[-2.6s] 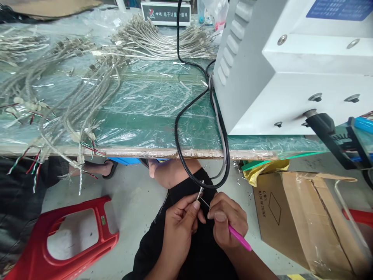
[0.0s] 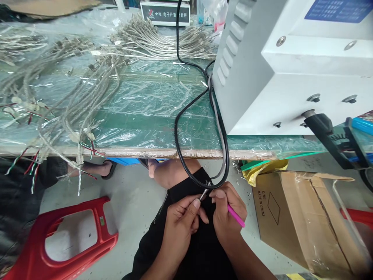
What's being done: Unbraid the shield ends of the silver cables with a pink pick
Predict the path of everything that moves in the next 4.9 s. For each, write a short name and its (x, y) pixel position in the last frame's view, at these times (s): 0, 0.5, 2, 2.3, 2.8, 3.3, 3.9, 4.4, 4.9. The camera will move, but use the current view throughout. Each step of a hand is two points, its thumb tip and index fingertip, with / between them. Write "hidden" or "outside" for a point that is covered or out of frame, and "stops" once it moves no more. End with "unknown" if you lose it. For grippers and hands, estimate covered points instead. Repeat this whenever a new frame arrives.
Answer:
pink-handled pick: (229, 208) (232, 218) (232, 214) (227, 213) (222, 205) (227, 200) (243, 240) (239, 230) (233, 227)
silver braided cable: (201, 198) (202, 207) (196, 197) (197, 203) (200, 209) (201, 202) (202, 203) stops
left hand: (200, 198)/(208, 205) (197, 203)/(203, 221) (196, 195)/(201, 204) (193, 194)/(196, 188) (198, 200)/(200, 185) (201, 201)/(196, 199) (205, 204)/(202, 198) (206, 204)/(198, 200) (208, 207)/(198, 206)
right hand: (218, 189)/(211, 201) (223, 198)/(213, 209) (223, 195)/(213, 206) (215, 194)/(210, 201) (206, 190)/(202, 196) (216, 183)/(214, 195) (237, 222)/(219, 225) (231, 209)/(216, 217) (222, 207)/(212, 216)

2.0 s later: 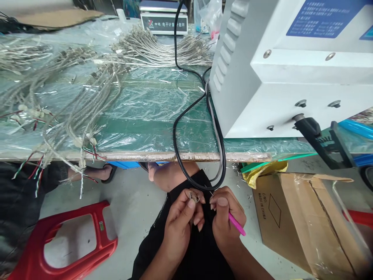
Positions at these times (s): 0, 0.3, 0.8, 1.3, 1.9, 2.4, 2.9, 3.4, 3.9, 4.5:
pink-handled pick: (230, 215) (225, 214) (220, 207) (225, 201) (240, 240) (236, 230) (231, 228) (226, 235) (238, 232) (231, 220)
silver braided cable: (194, 199) (196, 205) (198, 211) (200, 204) (200, 205) (201, 205) (202, 207) (204, 208) (200, 203) (201, 205)
left hand: (194, 197)/(200, 205) (191, 196)/(194, 190) (196, 202)/(198, 187) (199, 203)/(195, 201) (203, 206)/(200, 200) (204, 206)/(196, 202) (206, 209)/(197, 208) (206, 212)/(197, 218) (199, 205)/(196, 202) (202, 207)/(202, 192)
right hand: (221, 197)/(211, 207) (213, 196)/(208, 203) (204, 192)/(200, 198) (214, 185)/(213, 196) (234, 223)/(217, 226) (228, 210)/(214, 219) (220, 208)/(210, 218) (211, 214)/(205, 221) (231, 212)/(216, 221) (222, 201)/(212, 212)

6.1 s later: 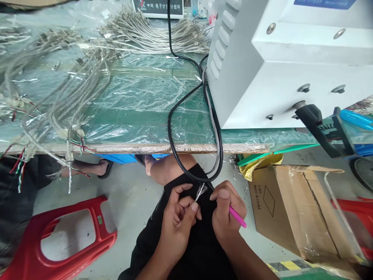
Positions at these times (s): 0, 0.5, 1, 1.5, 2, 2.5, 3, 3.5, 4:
pink-handled pick: (230, 209) (228, 219) (226, 229) (222, 225) (229, 212) (244, 221) (240, 235) (235, 231) (233, 226)
silver braided cable: (196, 198) (196, 200) (196, 199) (197, 198) (202, 203) (188, 205) (195, 201) (197, 201) (198, 203)
left hand: (197, 201)/(193, 189) (199, 200)/(194, 197) (201, 199)/(190, 200) (202, 199)/(190, 201) (201, 202)/(195, 208) (183, 205)/(184, 209) (191, 202)/(196, 200) (195, 202)/(191, 198) (198, 203)/(191, 205)

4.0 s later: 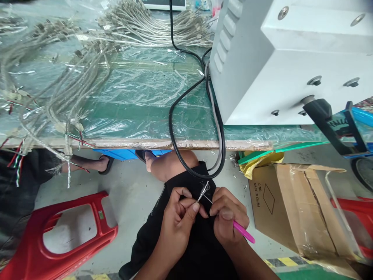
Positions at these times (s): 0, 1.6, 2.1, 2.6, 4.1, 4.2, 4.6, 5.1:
pink-handled pick: (234, 223) (236, 206) (231, 233) hidden (230, 226) (231, 220) (234, 195) (229, 210)
silver braided cable: (199, 200) (198, 200) (197, 200) (197, 199) (198, 201) (198, 203) (202, 208) (199, 204)
left hand: (199, 200)/(192, 202) (202, 201)/(188, 203) (203, 202)/(187, 203) (202, 201)/(187, 202) (202, 202)/(187, 204) (203, 203)/(188, 205) (204, 209)/(194, 209) (199, 205)/(192, 209)
right hand: (226, 208)/(211, 219) (230, 190)/(218, 201) (221, 219)/(209, 229) unknown

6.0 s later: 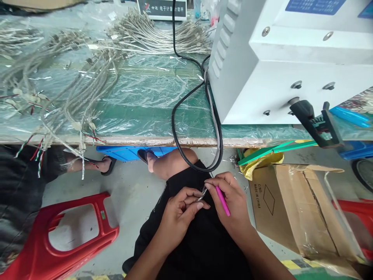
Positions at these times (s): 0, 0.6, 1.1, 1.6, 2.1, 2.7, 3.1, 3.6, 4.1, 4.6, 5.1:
pink-handled pick: (220, 194) (242, 204) (219, 195) (213, 195) (212, 194) (213, 189) (218, 198) (215, 194) (207, 204) (207, 204) (214, 201)
silver braided cable: (201, 198) (197, 196) (198, 198) (196, 197) (194, 193) (194, 196) (196, 194) (196, 191) (196, 191) (191, 189) (191, 190)
left hand: (202, 201)/(202, 199) (197, 197)/(200, 196) (198, 199)/(201, 201) (194, 197)/(192, 192) (193, 192)/(196, 189) (192, 194)/(200, 193) (195, 192)/(201, 192) (200, 191)/(202, 203) (196, 190)/(200, 197) (188, 187)/(194, 196) (186, 189)/(194, 195)
right hand: (210, 185)/(205, 183) (233, 186)/(220, 180) (202, 196)/(200, 178) (199, 195)/(202, 202) (199, 191)/(200, 197) (204, 188)/(205, 191) (203, 191)/(201, 182) (202, 189)/(201, 196) (204, 195)/(202, 202) (200, 198)/(201, 209) (201, 201)/(207, 212)

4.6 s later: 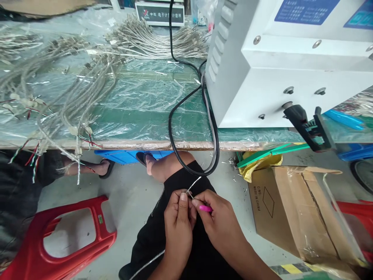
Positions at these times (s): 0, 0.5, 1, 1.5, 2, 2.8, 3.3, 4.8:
pink-handled pick: (205, 208) (211, 205) (209, 206) (218, 202) (228, 192) (245, 200) (228, 202) (241, 217)
silver braided cable: (189, 193) (188, 194) (188, 192) (189, 193) (192, 196) (204, 204) (208, 204) (196, 201)
left hand: (185, 191)/(191, 200) (183, 193)/(191, 199) (184, 191)/(191, 196) (186, 193)/(192, 197) (190, 197)/(194, 199) (206, 206)/(203, 209) (210, 208)/(206, 211) (196, 192)/(203, 192)
right hand: (198, 202)/(198, 213) (198, 205)/(205, 216) (202, 203)/(203, 216) (203, 203)/(211, 213) (212, 191)/(207, 184) (225, 191)/(221, 189) (213, 197)/(213, 209) (222, 205)/(224, 204)

